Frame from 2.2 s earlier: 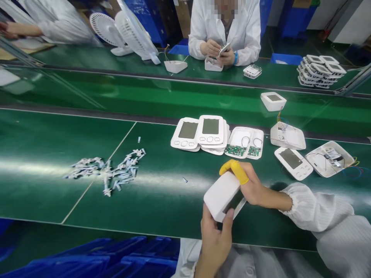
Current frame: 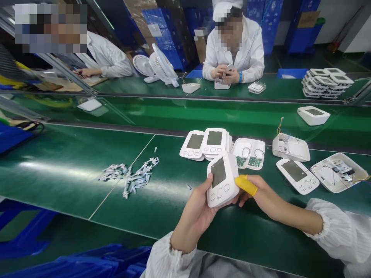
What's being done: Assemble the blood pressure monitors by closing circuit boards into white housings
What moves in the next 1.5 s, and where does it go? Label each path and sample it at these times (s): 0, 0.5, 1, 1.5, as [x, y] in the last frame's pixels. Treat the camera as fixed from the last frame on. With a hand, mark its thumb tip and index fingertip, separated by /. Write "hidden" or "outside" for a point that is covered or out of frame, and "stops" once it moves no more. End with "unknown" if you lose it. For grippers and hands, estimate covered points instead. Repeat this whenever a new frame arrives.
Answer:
white assembled blood pressure monitor: [223, 178] [232, 142] [245, 118] [245, 118]
left hand: [214, 175]/[224, 174] [228, 155]/[231, 149] [259, 198]/[265, 194] [258, 204]/[265, 202]
right hand: [235, 180]/[231, 194] [242, 146]/[241, 157] [250, 124]/[248, 125] [282, 141]/[287, 122]

